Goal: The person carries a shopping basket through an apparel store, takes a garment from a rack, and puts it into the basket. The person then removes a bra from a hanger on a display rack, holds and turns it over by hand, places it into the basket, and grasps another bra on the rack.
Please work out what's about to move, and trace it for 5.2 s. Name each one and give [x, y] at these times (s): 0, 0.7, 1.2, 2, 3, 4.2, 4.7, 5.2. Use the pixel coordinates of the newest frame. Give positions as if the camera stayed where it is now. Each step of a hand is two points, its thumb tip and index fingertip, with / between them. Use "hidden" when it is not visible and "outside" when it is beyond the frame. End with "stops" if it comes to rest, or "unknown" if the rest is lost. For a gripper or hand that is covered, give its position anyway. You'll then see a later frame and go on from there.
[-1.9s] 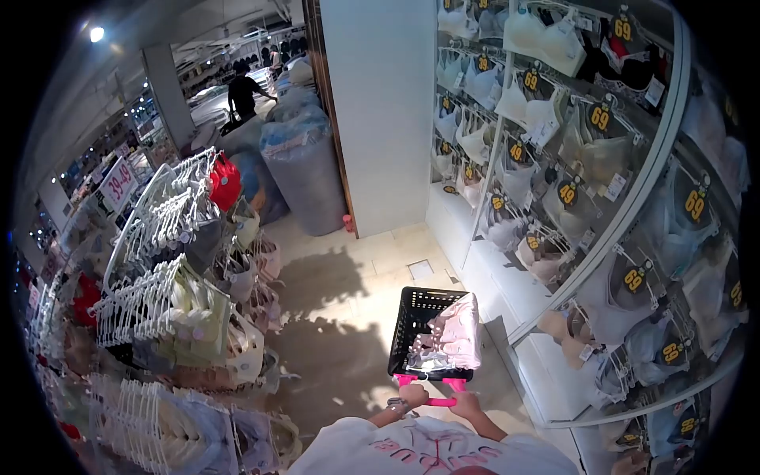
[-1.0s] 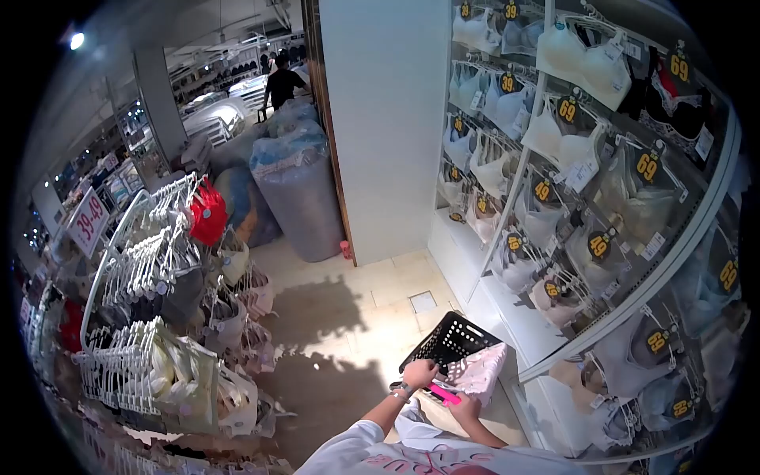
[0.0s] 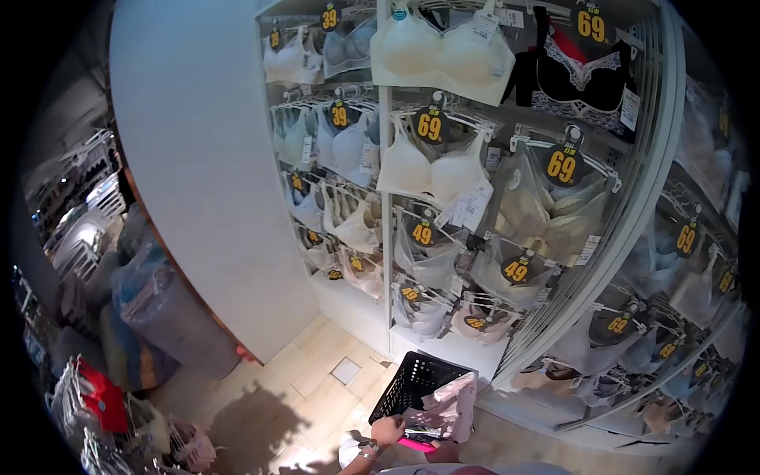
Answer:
black shopping basket with pink handle: [425, 399] [417, 390] [426, 392] [432, 390] [426, 387] stops
left hand: [406, 421]/[403, 422] [398, 407]/[392, 409] [405, 420]/[400, 422] [432, 192]/[446, 195] [442, 198]/[450, 196] [448, 197]/[451, 201] [436, 211]/[440, 216] [408, 117]/[409, 110]
right hand: [424, 453]/[431, 449] [407, 439]/[414, 439] [414, 443]/[424, 446] [421, 443]/[430, 442] stops

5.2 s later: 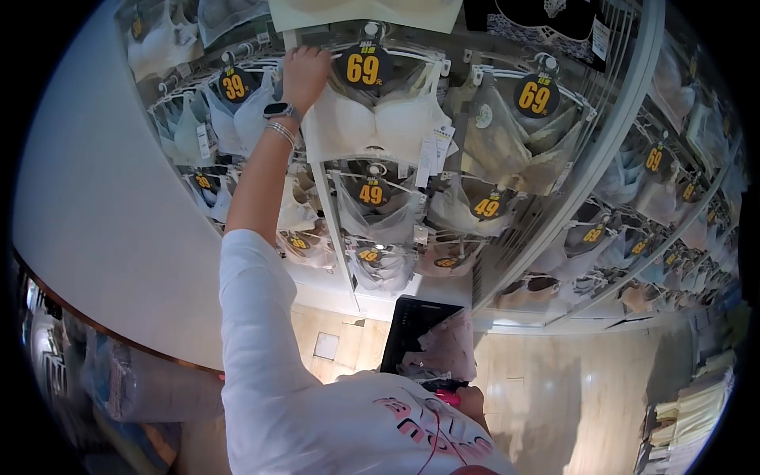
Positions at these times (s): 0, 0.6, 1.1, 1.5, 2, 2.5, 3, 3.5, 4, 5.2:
white bra with tags: [375, 122] [369, 136] [357, 170] [358, 257] [373, 288] [380, 302] [416, 299] [471, 344] [511, 381] [499, 349]
white plastic hanger: [374, 51] [385, 68] [375, 125] [371, 188] [371, 241] [393, 252] [438, 271] [501, 323] [533, 380] [552, 375]
left hand: [330, 62]/[329, 53] [337, 62]/[338, 57] [333, 120]/[328, 112] [312, 185]/[306, 178] [300, 237]/[298, 232] [319, 243]/[319, 238] [375, 257]/[376, 252] [459, 288]/[463, 285] [516, 337]/[522, 336] [540, 329]/[566, 306]
right hand: [451, 399]/[459, 399] [451, 399]/[459, 399] [450, 407]/[457, 391] [464, 309]/[471, 290] [456, 275]/[459, 254] [449, 276]/[450, 264] [480, 297]/[480, 285] [525, 360]/[527, 352] [539, 427]/[548, 423] [553, 418]/[555, 417]

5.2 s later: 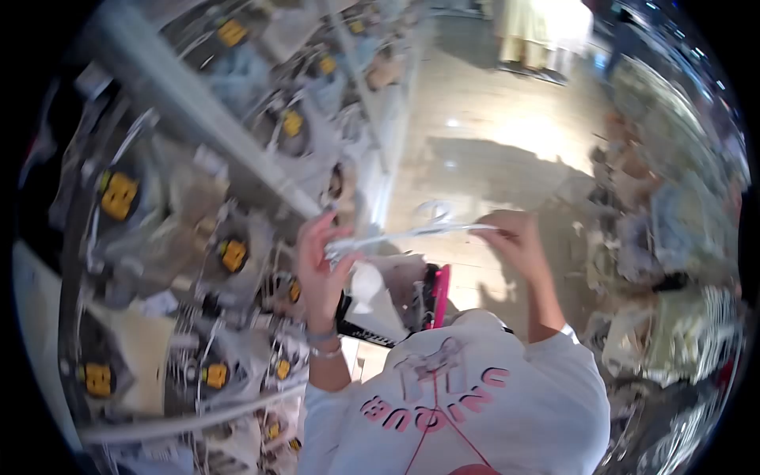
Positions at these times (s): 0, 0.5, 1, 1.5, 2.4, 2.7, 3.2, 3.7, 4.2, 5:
white bra with tags: [374, 297] [381, 293] [389, 335] [339, 339] [292, 373] [343, 387] [349, 417] [344, 457] [357, 455] [346, 444]
white plastic hanger: [422, 230] [379, 251] [358, 278] [363, 222] [297, 219] [310, 258] [147, 322] [108, 344] [74, 353] [80, 352]
left hand: [356, 250]/[334, 214] [318, 272]/[337, 265] [355, 286]/[370, 288] [304, 307]/[332, 303] [260, 415]/[294, 394] [304, 371]/[341, 354] [305, 407]/[331, 396] [317, 470]/[329, 452] [311, 462]/[323, 445] [308, 442]/[320, 427]
right hand: [478, 232]/[477, 228] [443, 246]/[444, 241] [416, 267]/[414, 265] [407, 239]/[410, 252] [321, 258]/[326, 254] [358, 271]/[364, 275] [173, 294]/[186, 286] [115, 322]/[121, 319] [81, 334]/[82, 322] [96, 333]/[84, 305]

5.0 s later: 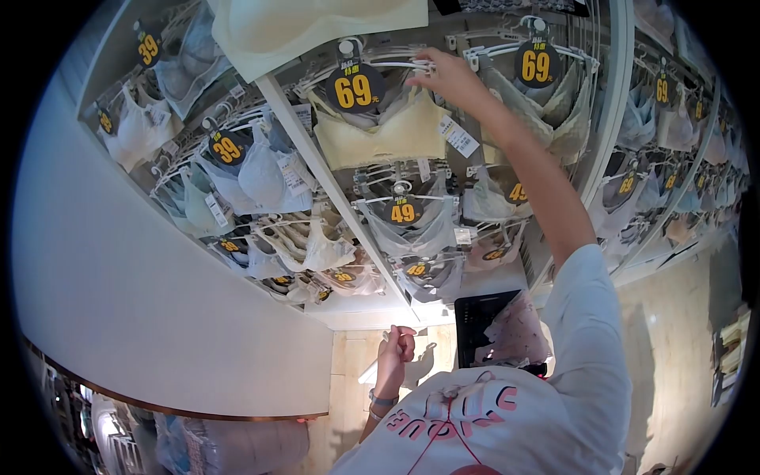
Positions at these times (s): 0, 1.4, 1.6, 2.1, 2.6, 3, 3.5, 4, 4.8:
white bra with tags: [404, 362] [489, 274] [509, 270] [529, 270] [555, 282] [547, 287] [526, 310] [516, 308] [548, 317]
left hand: [391, 327]/[413, 334] [480, 287]/[486, 275] [499, 285]/[502, 274] [519, 280]/[524, 270] [526, 310]/[523, 280] [518, 302]/[526, 278] [504, 279]/[507, 271] [485, 283]/[487, 271] [523, 348]/[529, 321]
right hand: [410, 80]/[421, 58] [512, 301]/[532, 282] [520, 305]/[541, 280] [521, 314]/[558, 278] [559, 298]/[548, 287] [531, 311]/[540, 292] [541, 317]/[537, 297] [533, 312]/[530, 294] [549, 303]/[557, 281]

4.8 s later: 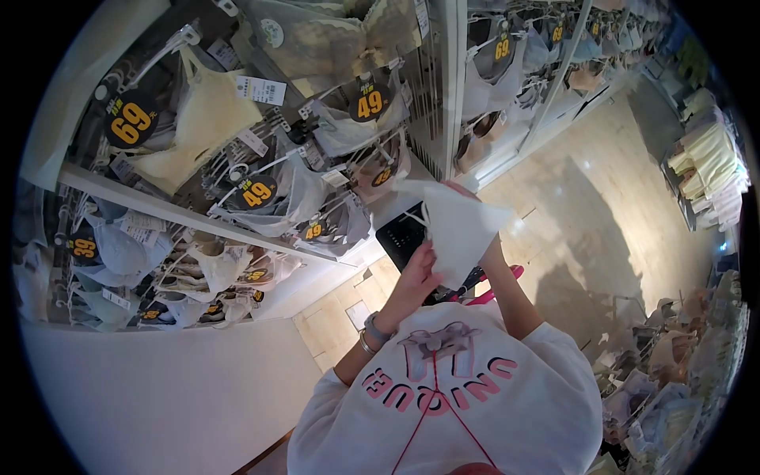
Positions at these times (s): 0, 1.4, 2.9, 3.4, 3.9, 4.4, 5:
white bra with tags: [457, 232] [455, 228] [411, 236] [432, 220] [434, 238] [400, 204] [411, 202]
left hand: [444, 277]/[438, 243] [391, 266]/[390, 269] [340, 205]/[358, 194] [399, 228]/[400, 180] [424, 223]/[404, 180] [401, 235]/[439, 236] [311, 217]/[325, 189]
right hand: [449, 217]/[448, 187] [534, 190]/[540, 174] [486, 229]/[486, 222] [448, 251]/[436, 230] [481, 194]/[427, 197] [465, 156]/[406, 156] [529, 169]/[507, 139]

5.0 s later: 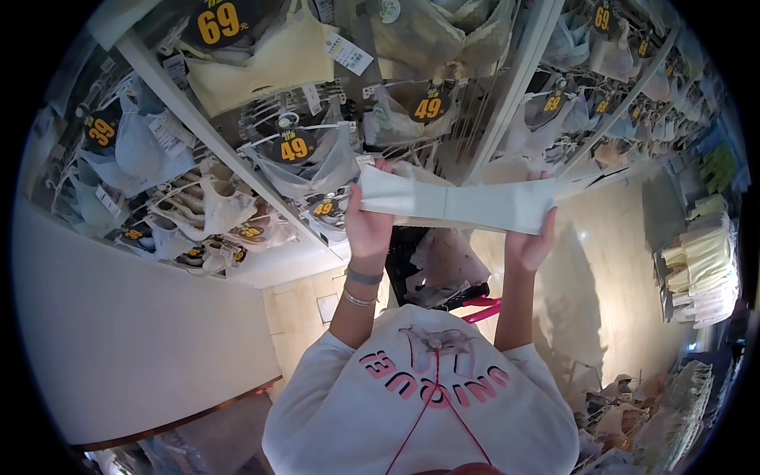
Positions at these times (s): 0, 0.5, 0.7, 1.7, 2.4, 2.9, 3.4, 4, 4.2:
white bra with tags: [451, 202] [437, 212] [434, 224] [432, 211] [442, 202] [441, 193] [451, 244] [415, 260] [407, 266]
left hand: [354, 184]/[373, 164] [386, 194]/[397, 178] [384, 195]/[402, 203] [329, 200]/[361, 182] [329, 193]/[355, 168] [307, 214]/[329, 194] [300, 230]/[355, 217] [305, 234]/[350, 222] [302, 239]/[345, 230]
right hand: [556, 206]/[544, 178] [497, 200]/[482, 185] [487, 203]/[478, 206] [527, 203]/[513, 183] [546, 204]/[533, 181] [565, 212]/[556, 207] [585, 232]/[564, 244] [491, 268]/[479, 249] [499, 261]/[492, 255]

